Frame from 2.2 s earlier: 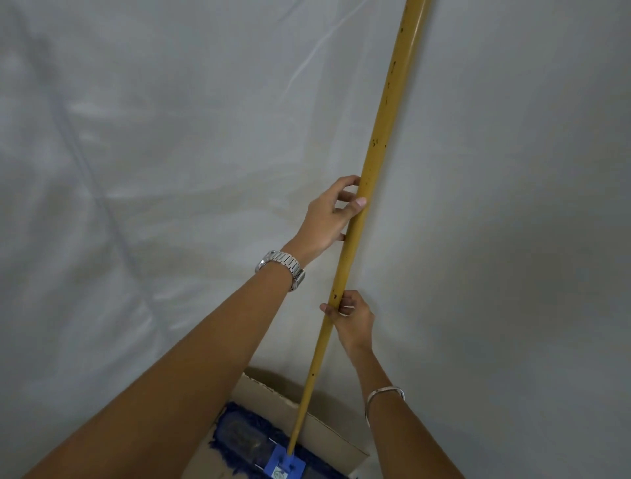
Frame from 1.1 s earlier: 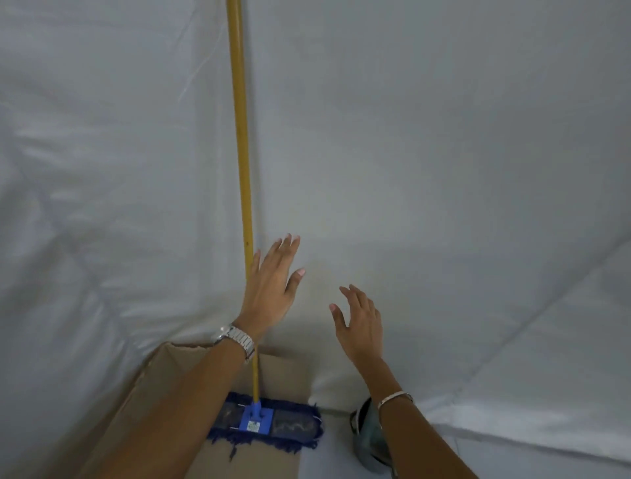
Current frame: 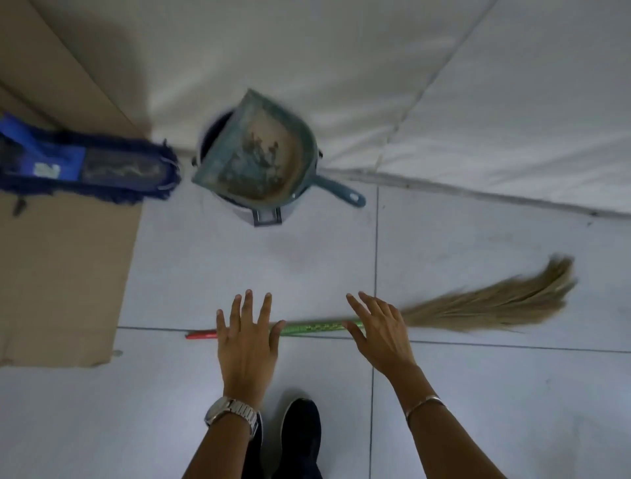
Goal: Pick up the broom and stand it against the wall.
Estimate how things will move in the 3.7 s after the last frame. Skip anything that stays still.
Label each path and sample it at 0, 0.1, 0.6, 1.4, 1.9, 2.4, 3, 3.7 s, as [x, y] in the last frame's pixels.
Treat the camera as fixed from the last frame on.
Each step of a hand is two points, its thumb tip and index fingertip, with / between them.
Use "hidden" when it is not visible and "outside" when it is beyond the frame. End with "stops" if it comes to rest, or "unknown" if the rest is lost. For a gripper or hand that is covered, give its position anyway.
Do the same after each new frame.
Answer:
grass broom with red and green handle: [404, 318] [404, 318] [390, 321] [436, 301] hidden hidden hidden hidden
left hand: [281, 318]/[266, 304] [279, 325]/[261, 312] [249, 324]/[245, 325] [228, 155]/[215, 149] unknown
right hand: [344, 318]/[350, 301] [330, 326]/[336, 308] [311, 331]/[316, 318] [350, 265]/[352, 256] unknown

